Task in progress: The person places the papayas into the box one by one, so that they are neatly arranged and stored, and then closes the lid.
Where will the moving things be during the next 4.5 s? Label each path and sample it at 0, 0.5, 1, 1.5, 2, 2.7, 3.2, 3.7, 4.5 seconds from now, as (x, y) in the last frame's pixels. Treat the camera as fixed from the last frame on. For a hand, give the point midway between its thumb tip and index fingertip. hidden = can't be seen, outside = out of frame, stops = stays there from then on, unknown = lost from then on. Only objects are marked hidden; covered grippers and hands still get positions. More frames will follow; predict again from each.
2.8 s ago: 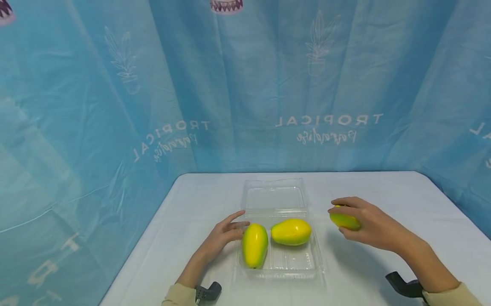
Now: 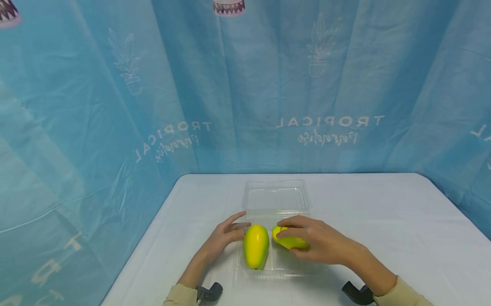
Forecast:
yellow-green papaya: (296, 238) (294, 247) (292, 252) (292, 255) (292, 256) stops
left hand: (240, 220) (240, 220) (240, 220) (240, 220) (239, 220) (240, 220) (239, 219) (238, 215) (239, 206)
right hand: (279, 244) (274, 254) (271, 258) (270, 258) (269, 255) (275, 240) (297, 212) (307, 206) (304, 202)

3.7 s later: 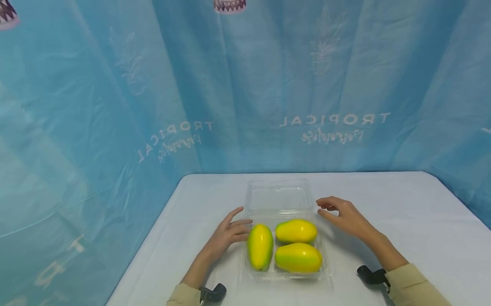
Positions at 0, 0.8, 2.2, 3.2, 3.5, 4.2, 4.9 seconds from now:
clear plastic clamshell box: (283, 235) (283, 235) (282, 232) (281, 233) (281, 235) (284, 246) (284, 251)
left hand: (240, 216) (241, 206) (242, 206) (240, 210) (241, 212) (238, 219) (240, 226)
right hand: (311, 206) (308, 203) (311, 205) (310, 210) (311, 212) (308, 219) (314, 229)

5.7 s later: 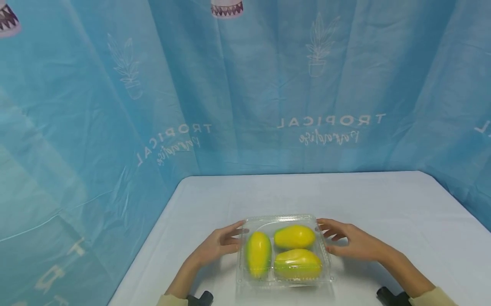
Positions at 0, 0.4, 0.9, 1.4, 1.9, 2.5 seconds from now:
left hand: (239, 231) (238, 237) (238, 243) (240, 247) stops
right hand: (313, 232) (314, 234) (318, 241) stops

